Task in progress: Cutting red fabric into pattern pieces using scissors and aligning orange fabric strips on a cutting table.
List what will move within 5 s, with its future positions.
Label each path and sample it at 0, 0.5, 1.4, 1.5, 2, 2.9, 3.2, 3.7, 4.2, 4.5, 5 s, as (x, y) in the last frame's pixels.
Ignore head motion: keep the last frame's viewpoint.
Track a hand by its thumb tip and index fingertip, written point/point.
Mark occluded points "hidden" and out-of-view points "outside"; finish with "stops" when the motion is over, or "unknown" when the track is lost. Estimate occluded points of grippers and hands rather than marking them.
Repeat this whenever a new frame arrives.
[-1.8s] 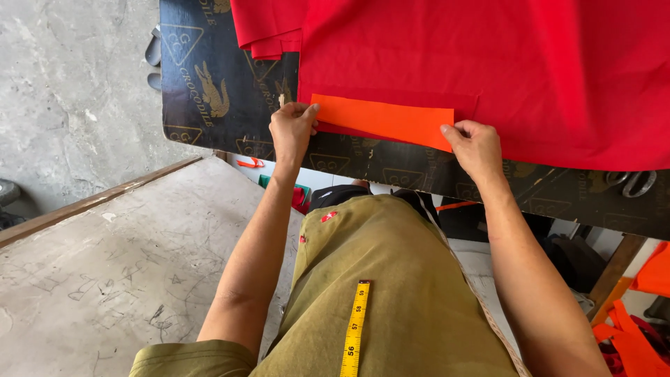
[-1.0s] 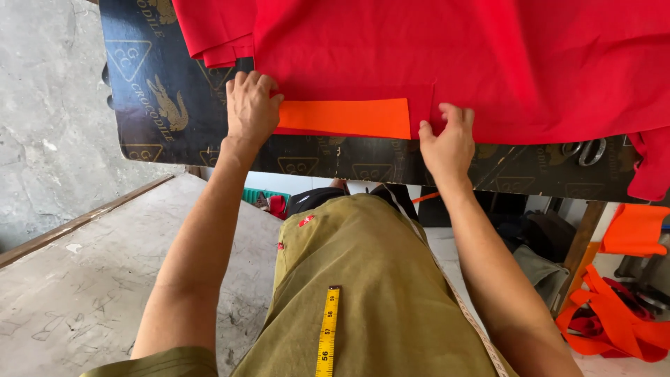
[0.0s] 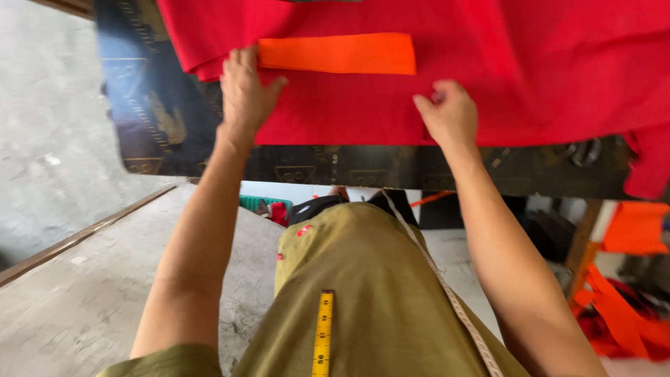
orange fabric strip: (337, 53) (344, 61) (344, 61) (344, 61) (344, 61) (344, 61) (344, 61) (348, 64) (335, 138) stops
large red fabric sheet: (455, 58) (458, 62) (455, 69) (452, 72) (453, 68) (457, 67) (450, 73) stops
left hand: (286, 87)/(263, 52) (277, 122)/(263, 120) (276, 127)/(270, 129) (274, 127)/(269, 128) (341, 150)/(337, 123) (272, 154)/(267, 120) (287, 95)/(292, 75) (312, 69)/(306, 58) (286, 136)/(279, 133) (269, 128)/(265, 132) (272, 141)/(269, 145)
right hand: (413, 102)/(434, 90) (410, 139)/(418, 133) (336, 170)/(336, 140) (328, 174)/(330, 142) (378, 162)/(389, 133) (422, 154)/(430, 124) (425, 92)/(446, 67) (403, 69)/(413, 72) (392, 147)/(398, 142) (394, 146)/(399, 142) (398, 142)/(401, 143)

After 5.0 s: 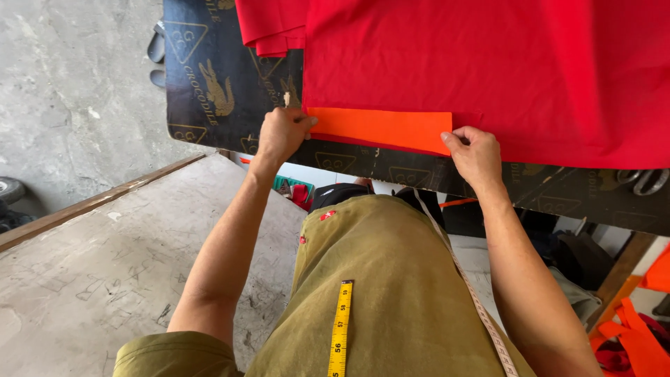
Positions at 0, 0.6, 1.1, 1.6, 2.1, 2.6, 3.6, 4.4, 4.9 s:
orange fabric strip: (379, 127) (382, 130) (378, 131) (379, 132) (384, 130) (383, 131) (395, 135) (391, 139) (383, 138)
metal tailor scissors: (642, 177) (642, 177) (642, 177) (642, 177) (642, 177) (642, 177) (642, 177) (618, 201) (470, 227)
left hand: (315, 123)/(311, 127) (318, 127)/(311, 127) (316, 125)/(309, 125) (315, 127)/(309, 127) (319, 129)/(315, 126) (320, 129)/(314, 127) (455, 146)/(458, 119) (460, 161)/(452, 119) (452, 156)/(447, 118)
right hand: (444, 139)/(447, 140) (443, 141)/(448, 139) (451, 141)/(453, 152) (446, 145)/(448, 147) (451, 143)/(449, 147) (448, 145)/(452, 147) (609, 193)/(633, 186) (598, 222)/(604, 216) (463, 256)/(474, 265)

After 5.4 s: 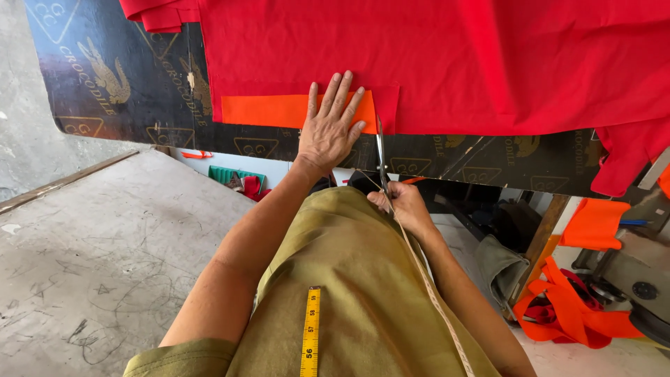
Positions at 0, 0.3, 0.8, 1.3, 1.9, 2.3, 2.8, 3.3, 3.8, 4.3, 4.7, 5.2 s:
orange fabric strip: (296, 111) (297, 111) (297, 110) (294, 109) (282, 113) (286, 125) (292, 120) (293, 114) (291, 110) (288, 111) stops
metal tailor scissors: (382, 167) (382, 163) (380, 151) (380, 144) (398, 150) (412, 137) (417, 132) (418, 125) (415, 112) (413, 85) (408, 86) (390, 88)
left hand: (365, 120)/(364, 87) (365, 120)/(364, 86) (364, 120)/(364, 86) (363, 119)/(363, 85) (349, 121)/(338, 89) (273, 133)/(231, 136) (283, 123)/(241, 127) (350, 123)/(287, 111) (352, 123)/(285, 111) (351, 122)/(284, 110) (349, 125)/(282, 111) (348, 128)/(281, 112)
right hand: (367, 198)/(379, 206) (365, 194)/(380, 204) (363, 177)/(379, 191) (361, 172)/(378, 185) (389, 178)/(404, 190) (415, 173)/(434, 172) (424, 168)/(445, 164) (422, 149)/(437, 156) (422, 139)/(438, 141) (428, 117)/(450, 80) (422, 118)/(442, 81) (404, 120)/(423, 99)

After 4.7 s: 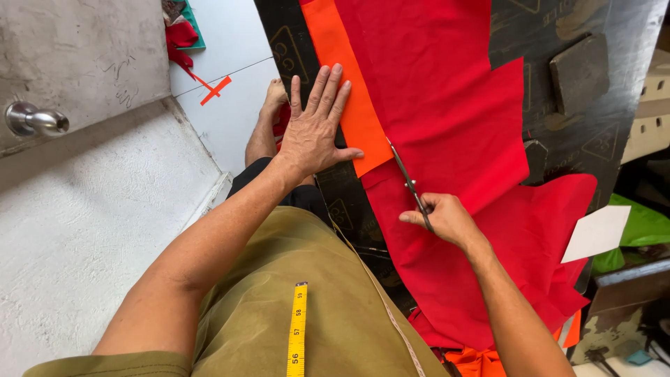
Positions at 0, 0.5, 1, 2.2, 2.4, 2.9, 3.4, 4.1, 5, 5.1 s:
orange fabric strip: (349, 84) (347, 84) (346, 80) (340, 79) (339, 75) (338, 74) (335, 75) (333, 67) (313, 101) (311, 101)
metal tailor scissors: (409, 183) (399, 168) (389, 149) (374, 117) (367, 100) (362, 85) (359, 92) (341, 40) (375, 28) (372, 30)
left hand: (365, 157)/(349, 81) (361, 157)/(347, 81) (360, 155)/(343, 79) (344, 79)/(318, 15) (344, 79)/(317, 14) (343, 79)/(315, 13) (340, 78)/(312, 14) (339, 78)/(311, 12) (318, 98)/(317, 61) (318, 98)/(317, 61)
right hand: (399, 215)/(434, 215) (389, 201)/(412, 207) (377, 183)/(398, 191) (360, 151)/(384, 159) (353, 138)/(379, 148) (347, 125)/(373, 135) (342, 128)/(370, 142) (328, 83)/(356, 96) (394, 80)/(424, 52) (393, 78)/(424, 50)

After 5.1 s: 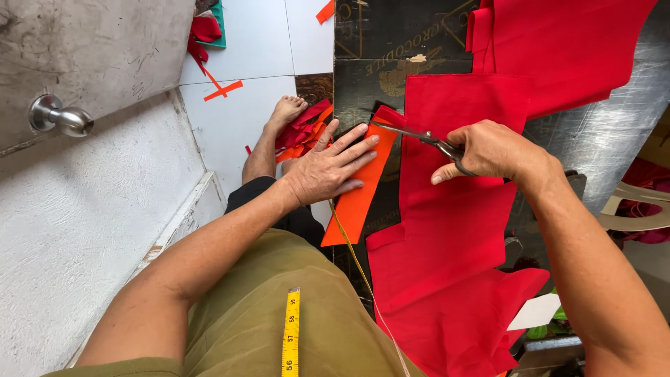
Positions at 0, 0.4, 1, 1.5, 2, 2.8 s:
orange fabric strip: (361, 183) (364, 180) (384, 165) (386, 164) (409, 215) (401, 205)
large red fabric sheet: (455, 248) (455, 248) (502, 304) (462, 297) stops
metal tailor scissors: (426, 137) (433, 134) (493, 228) (344, 270) (298, 249) (279, 166)
small red fabric scrap: (389, 115) (395, 103) (403, 82) (405, 84) (348, 186) (346, 164)
left hand: (367, 181)/(376, 152) (370, 183)/(380, 151) (386, 155)/(391, 120) (374, 189)/(380, 195) (417, 221)/(429, 219) (378, 201)/(408, 205)
right hand: (436, 185)/(464, 166) (441, 176)/(471, 170) (462, 233)/(472, 263) (321, 270)/(307, 286) (278, 248)/(258, 257) (260, 164)/(246, 150)

